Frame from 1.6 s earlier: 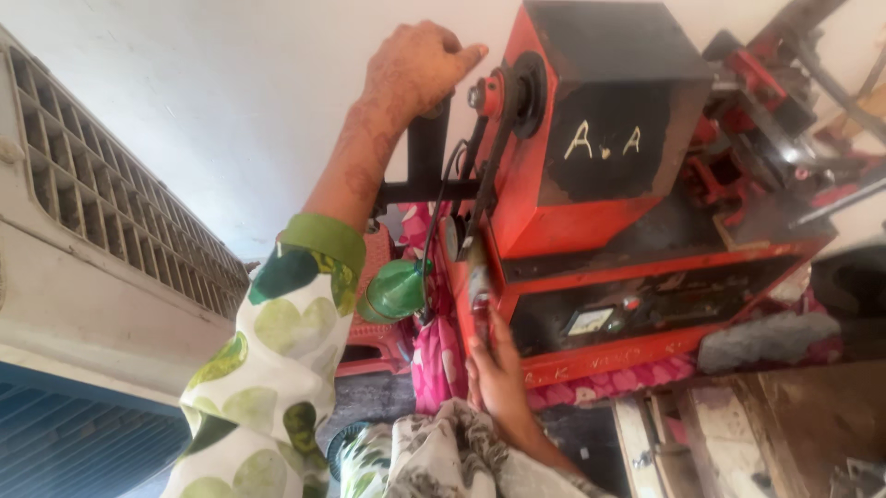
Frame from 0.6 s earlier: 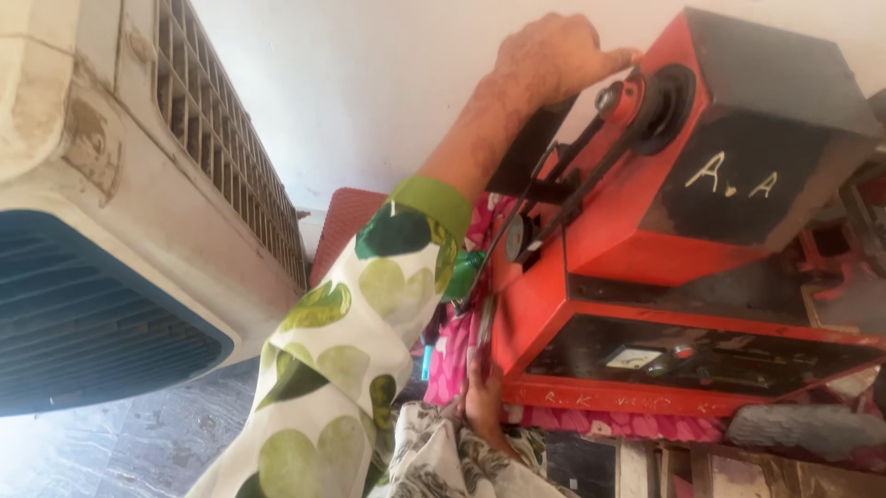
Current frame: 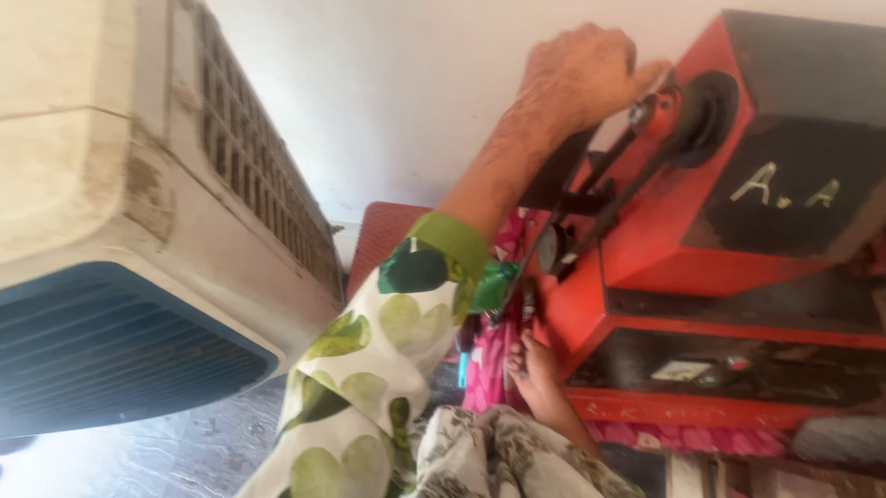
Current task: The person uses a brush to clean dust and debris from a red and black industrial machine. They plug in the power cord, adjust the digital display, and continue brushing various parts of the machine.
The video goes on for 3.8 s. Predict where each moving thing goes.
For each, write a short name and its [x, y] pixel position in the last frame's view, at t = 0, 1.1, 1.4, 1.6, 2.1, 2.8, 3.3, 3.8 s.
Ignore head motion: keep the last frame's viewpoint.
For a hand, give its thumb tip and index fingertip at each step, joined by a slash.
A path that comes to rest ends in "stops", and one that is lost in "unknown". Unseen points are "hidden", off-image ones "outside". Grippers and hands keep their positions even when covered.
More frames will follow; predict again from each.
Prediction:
paintbrush with red handle: [527, 318] [535, 309] [546, 336] [600, 379] [704, 387] [875, 374] outside [723, 436]
left hand: [665, 67]/[617, 78] [592, 62]/[592, 110] [592, 57]/[604, 101] [585, 58]/[598, 105] [587, 52]/[596, 98] [579, 49]/[590, 93] [556, 52]/[569, 91] [494, 66]/[517, 103]
right hand: [523, 324]/[522, 326] [533, 316]/[527, 327] [537, 358]/[533, 354] [609, 429]/[629, 378] [707, 456]/[729, 403] [848, 436]/[856, 393] outside [714, 470]/[741, 441]

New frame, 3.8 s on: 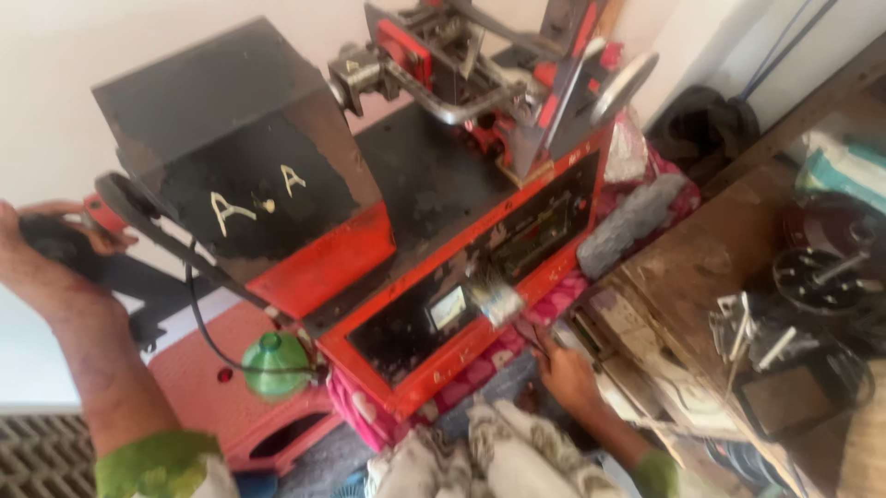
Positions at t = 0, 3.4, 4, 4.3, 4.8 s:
paintbrush with red handle: [515, 317] [579, 264] [528, 299] [675, 228] [505, 272]
left hand: outside/[79, 230] [521, 137]/[469, 96] [515, 158]/[468, 98] [530, 153]/[476, 95] [368, 333]/[363, 307]
right hand: [526, 347]/[526, 310] [609, 275]/[604, 271] [569, 330]/[560, 318] [660, 249]/[661, 236] [560, 294]/[539, 268]

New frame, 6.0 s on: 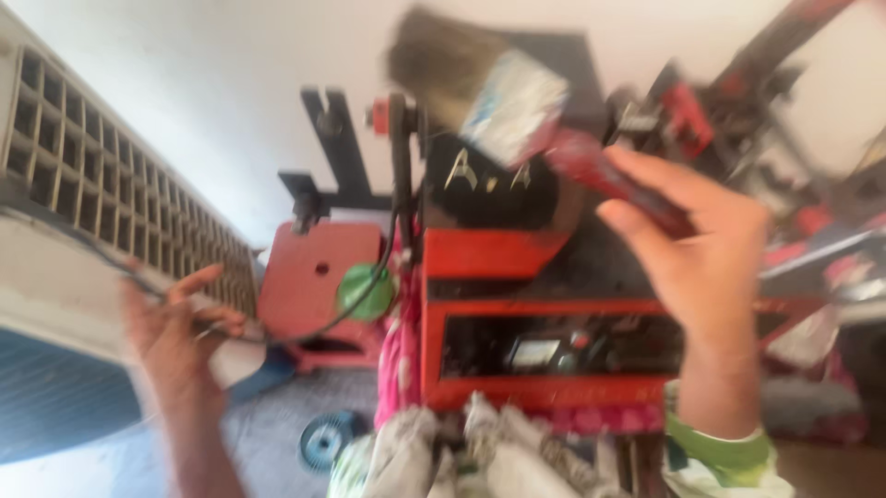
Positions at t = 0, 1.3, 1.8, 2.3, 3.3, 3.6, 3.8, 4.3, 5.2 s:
paintbrush with red handle: [551, 138] [540, 54] stops
black power cord with plug: [173, 299] outside outside outside outside outside outside outside outside
left hand: [177, 290]/[133, 254] [263, 43]/outside [333, 116]/[308, 70] [397, 54]/[368, 3] outside outside outside [589, 17]/[576, 9] outside
right hand: [603, 206]/[622, 147] outside unknown

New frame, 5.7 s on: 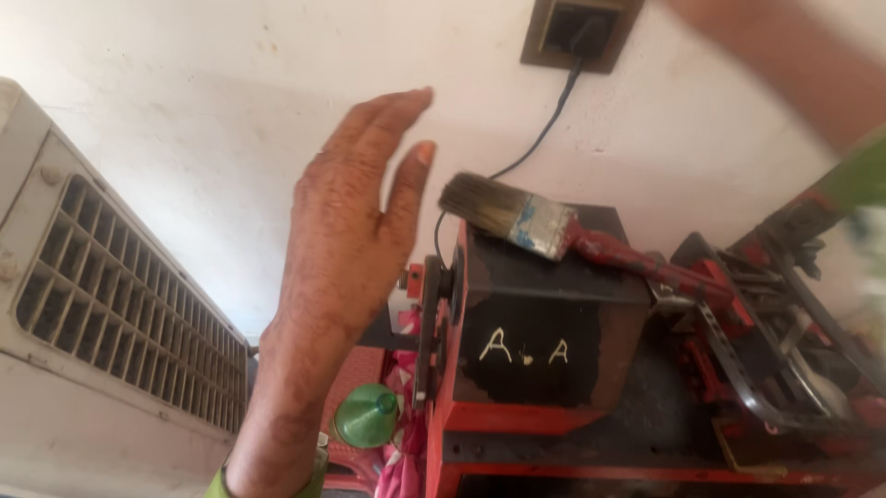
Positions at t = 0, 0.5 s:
paintbrush with red handle: [573, 238] [596, 258]
left hand: [439, 148]/[442, 93] [614, 254]/[605, 213]
right hand: [597, 54]/[624, 29] [705, 230]/[731, 218]

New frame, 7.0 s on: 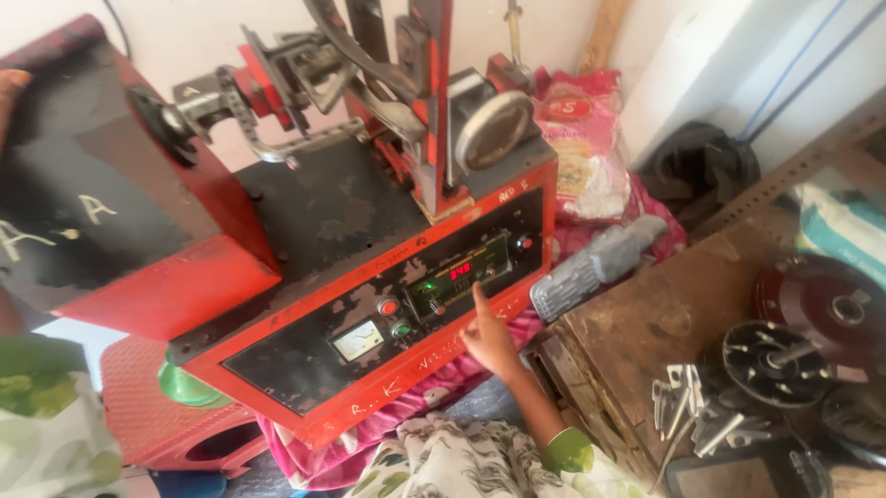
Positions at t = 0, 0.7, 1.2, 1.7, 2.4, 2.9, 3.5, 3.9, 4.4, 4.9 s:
paintbrush with red handle: [35, 55] [31, 54] [41, 56] outside outside outside outside outside outside outside
left hand: [27, 61]/[50, 72] [43, 51]/[12, 46] [29, 92]/[1, 66] outside outside outside outside outside outside outside
right hand: [459, 326]/[482, 272] [422, 343]/[421, 315] [402, 362]/[399, 302] [401, 363]/[394, 299] [401, 361]/[390, 295] [425, 392]/[408, 327] [421, 385]/[404, 322] [420, 388]/[404, 321] [421, 382]/[400, 316] [421, 379]/[401, 313]

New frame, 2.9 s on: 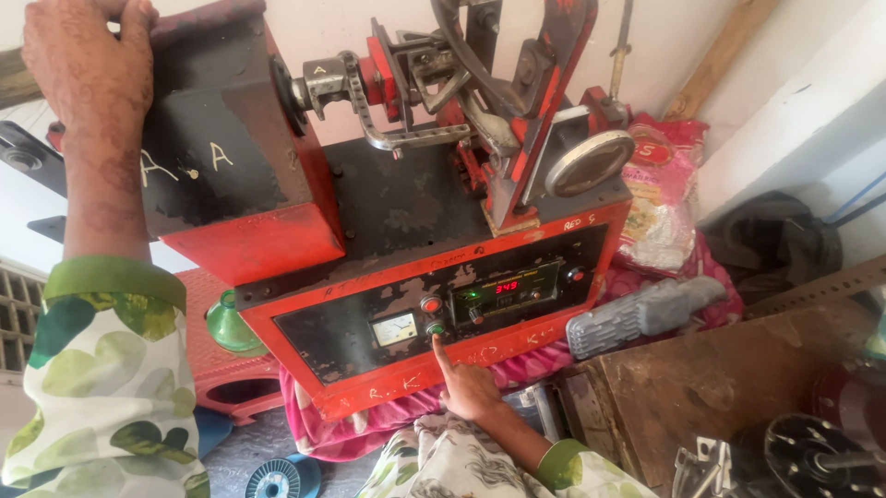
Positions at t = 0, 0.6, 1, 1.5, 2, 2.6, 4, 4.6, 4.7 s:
paintbrush with red handle: [145, 30] [131, 43] [128, 48] [142, 42] [144, 40] [145, 41] [124, 36] stops
left hand: [135, 24]/[125, 25] outside [62, 27]/outside [88, 20]/outside [97, 14]/outside [102, 21]/outside [86, 28]/outside [93, 27]/[99, 4] [93, 27]/outside
right hand: [441, 397]/[439, 330] [438, 389]/[437, 324] [437, 392]/[437, 323] [439, 386]/[435, 317] [441, 383]/[437, 315] [441, 381]/[439, 316] [520, 312]/[539, 273] [496, 323]/[525, 285] [520, 308]/[562, 278]

